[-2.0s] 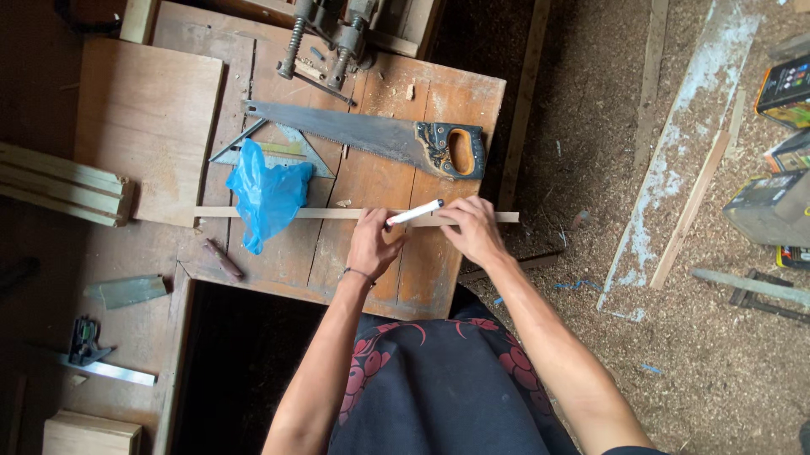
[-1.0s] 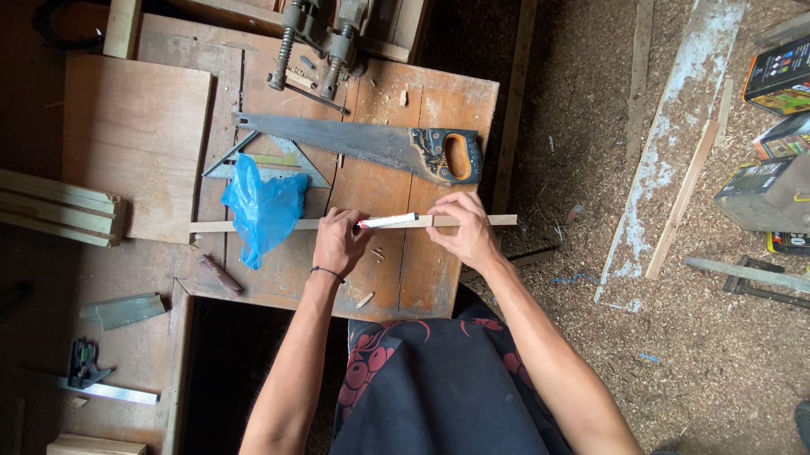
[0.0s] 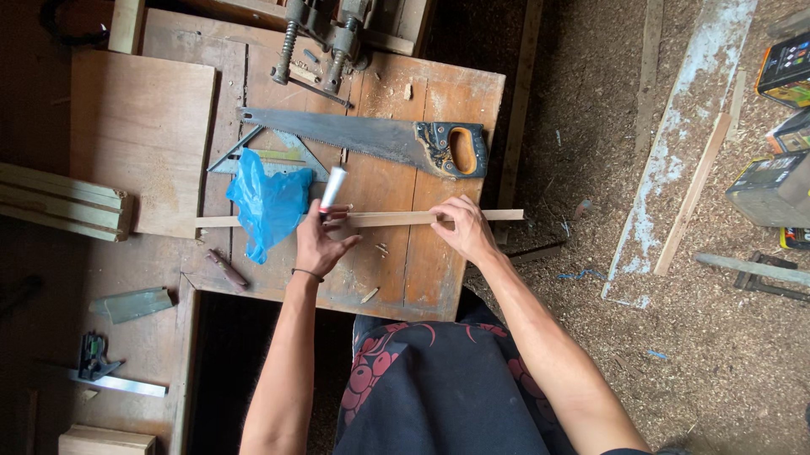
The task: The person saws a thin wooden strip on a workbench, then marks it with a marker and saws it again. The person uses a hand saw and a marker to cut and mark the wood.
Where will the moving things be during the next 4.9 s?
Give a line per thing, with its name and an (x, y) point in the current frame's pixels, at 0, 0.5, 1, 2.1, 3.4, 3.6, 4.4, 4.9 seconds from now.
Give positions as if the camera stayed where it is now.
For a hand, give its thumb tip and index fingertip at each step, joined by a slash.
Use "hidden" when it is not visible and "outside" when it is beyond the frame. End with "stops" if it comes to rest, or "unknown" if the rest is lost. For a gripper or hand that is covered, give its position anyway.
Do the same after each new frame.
long thin wooden strip: (359, 217) (358, 221) (355, 221) (334, 217) (322, 203) stops
short wooden strip: (392, 222) (393, 221) (390, 221) (386, 207) stops
white marker pen: (333, 188) (364, 194) (366, 200) (348, 233) (318, 231) (318, 232) (319, 228) (315, 245)
left hand: (361, 236)/(337, 210) (354, 227)/(347, 215) (353, 226)/(338, 219) (336, 256)/(326, 275) (294, 216)/(288, 199) stops
right hand: (434, 226)/(434, 215) (433, 226)/(434, 216) (430, 226)/(431, 214) (351, 227)/(346, 228) (310, 225)/(323, 230) (310, 225)/(321, 230) (311, 223)/(321, 227) (306, 237)/(318, 243)

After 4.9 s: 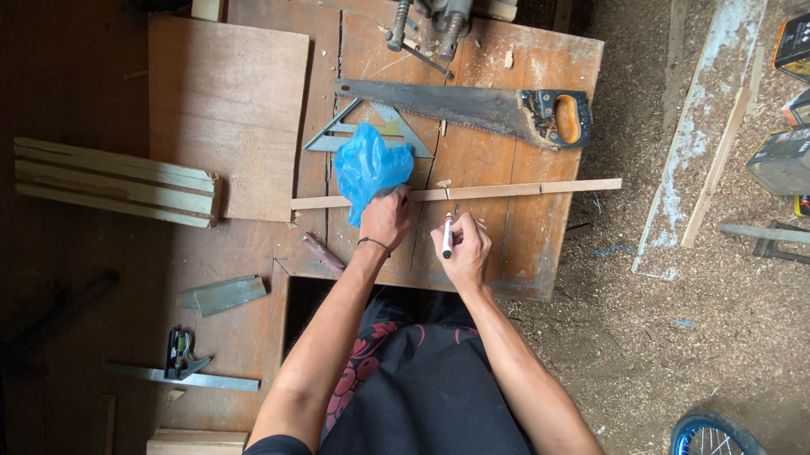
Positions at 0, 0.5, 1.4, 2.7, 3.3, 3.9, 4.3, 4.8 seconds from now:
long thin wooden strip: (457, 193) (473, 205) (492, 207) (506, 214) (503, 215) (505, 213) (518, 213) (520, 206)
short wooden strip: (495, 192) (495, 192) (506, 206) (469, 215) (463, 216) (459, 215) (457, 216) (422, 211)
white marker pen: (448, 236) (499, 245) (524, 207) (514, 205) (527, 202) (516, 205) (519, 205) (500, 202)
left hand: (408, 204)/(407, 192) (394, 209)/(382, 202) (432, 240)/(420, 240) (468, 223)/(466, 216) (452, 227)/(452, 221) (454, 228)/(452, 222) (450, 231)/(443, 219) (394, 222)/(388, 220)
right hand: (436, 228)/(453, 235) (481, 234)/(489, 235) (509, 224)/(521, 200) (509, 229)/(512, 202) (519, 222)/(530, 197) (513, 224)/(521, 198) (512, 227)/(521, 198) (484, 211)/(497, 194)

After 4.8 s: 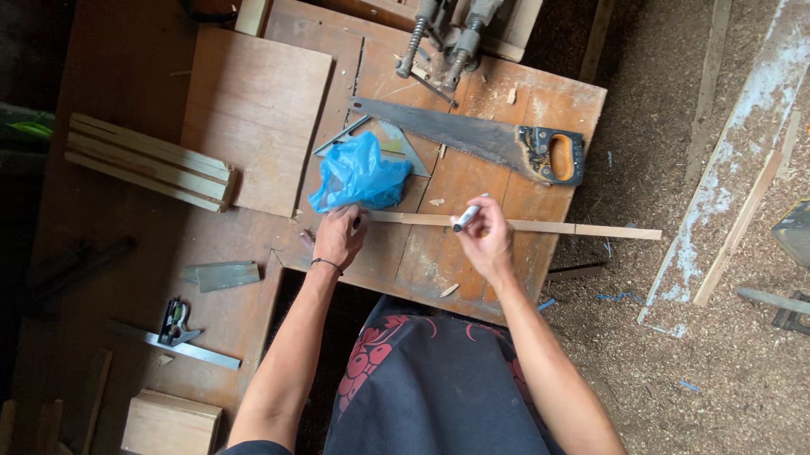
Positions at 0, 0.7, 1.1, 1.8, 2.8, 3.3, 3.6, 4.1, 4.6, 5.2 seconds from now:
short wooden strip: (408, 220) (449, 226) stops
white marker pen: (468, 215) (393, 238) (390, 234) (389, 247) (422, 253) (429, 270) (424, 274) (338, 266) (230, 249) (241, 243)
left hand: (366, 220)/(361, 218) (351, 212)/(344, 205) (351, 210)/(344, 204) (353, 212)/(343, 210) (383, 261)/(372, 264) (402, 282)/(403, 280) (400, 290)/(399, 287) (320, 296)/(306, 285) (216, 262)/(209, 254) (393, 222)/(384, 199)
right hand: (452, 222)/(467, 206) (376, 233)/(389, 235) (372, 231)/(385, 228) (370, 242)/(386, 240) (410, 251)/(411, 255) (423, 277)/(419, 274) (415, 284)/(413, 282) (317, 283)/(320, 272) (356, 244)/(359, 244) (531, 194)/(535, 192)

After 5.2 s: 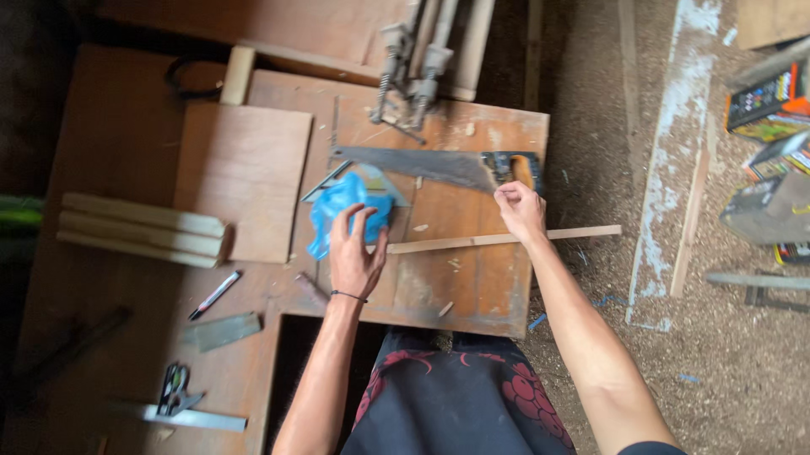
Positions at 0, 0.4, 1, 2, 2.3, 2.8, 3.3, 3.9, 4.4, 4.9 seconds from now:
long thin wooden strip: (487, 240) (487, 240) (498, 224) (487, 229) (487, 229) (487, 229) (487, 229) (495, 229) (512, 219) (508, 217)
short wooden strip: (430, 245) (430, 245) (432, 234) (354, 272) (305, 306) (256, 367) (259, 356) stops
hand saw with black and orange handle: (449, 168) (441, 163) (481, 160) (522, 139) (337, 195) (237, 291) (383, 177) (637, 221) (614, 225) (595, 203)
left hand: (383, 230)/(372, 210) (507, 245)/(507, 229) (458, 234)/(459, 224) (348, 267)/(331, 256) (287, 302)/(269, 298) (242, 365)/(217, 376) (356, 254)/(345, 247) (544, 239)/(546, 216) (570, 219)/(565, 202) (561, 202)/(562, 172)
right hand: (497, 195)/(500, 193) (529, 174)/(547, 160) (560, 173)/(558, 167) (640, 209)/(638, 201) (411, 305)/(432, 300) (320, 356)/(320, 350) (427, 278)/(438, 279) (629, 299)/(632, 316) (634, 300)/(631, 312) (607, 280)/(607, 283)

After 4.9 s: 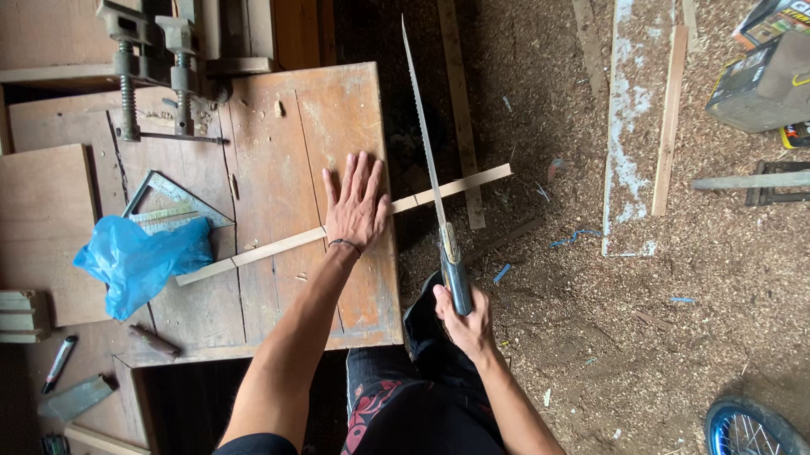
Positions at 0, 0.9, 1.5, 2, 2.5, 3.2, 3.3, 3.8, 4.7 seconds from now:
long thin wooden strip: (344, 226) (350, 247) (353, 239) (354, 236) (350, 239) (345, 233) stops
hand saw with black and orange handle: (434, 183) (427, 214) (429, 224) (431, 221) (428, 223) (424, 220) (425, 229) (421, 216) (423, 227)
left hand: (385, 197)/(375, 158) (385, 211)/(365, 176) (389, 213)/(369, 174) (389, 214)/(367, 174) (391, 214)/(367, 174) (404, 233)/(392, 220) stops
right hand: (440, 291)/(449, 292) (445, 310)/(448, 323) (441, 322)/(442, 333) (442, 324)/(441, 331) (438, 318)/(440, 333) (436, 322)/(438, 335) (436, 325)/(439, 341) (433, 313)/(435, 328) (431, 327)/(432, 339)

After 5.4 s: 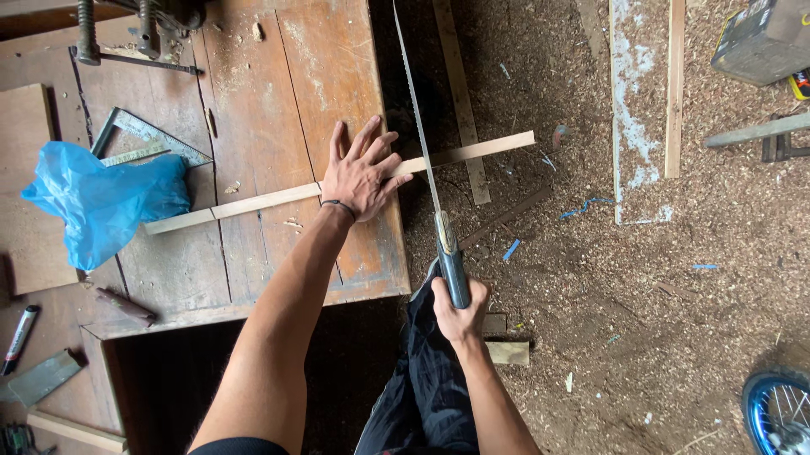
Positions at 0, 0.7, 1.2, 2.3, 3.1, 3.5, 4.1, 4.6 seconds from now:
hand saw with black and orange handle: (428, 164) (430, 163) (427, 145) (434, 180) (435, 195) (437, 201) (432, 179) (437, 208)
right hand: (440, 282)/(442, 299) (441, 282)/(439, 289) (436, 275)/(436, 282) (435, 288)/(437, 296) (438, 304)/(441, 314) (438, 307)/(445, 319) (433, 300)/(438, 310) (439, 318)/(442, 332)

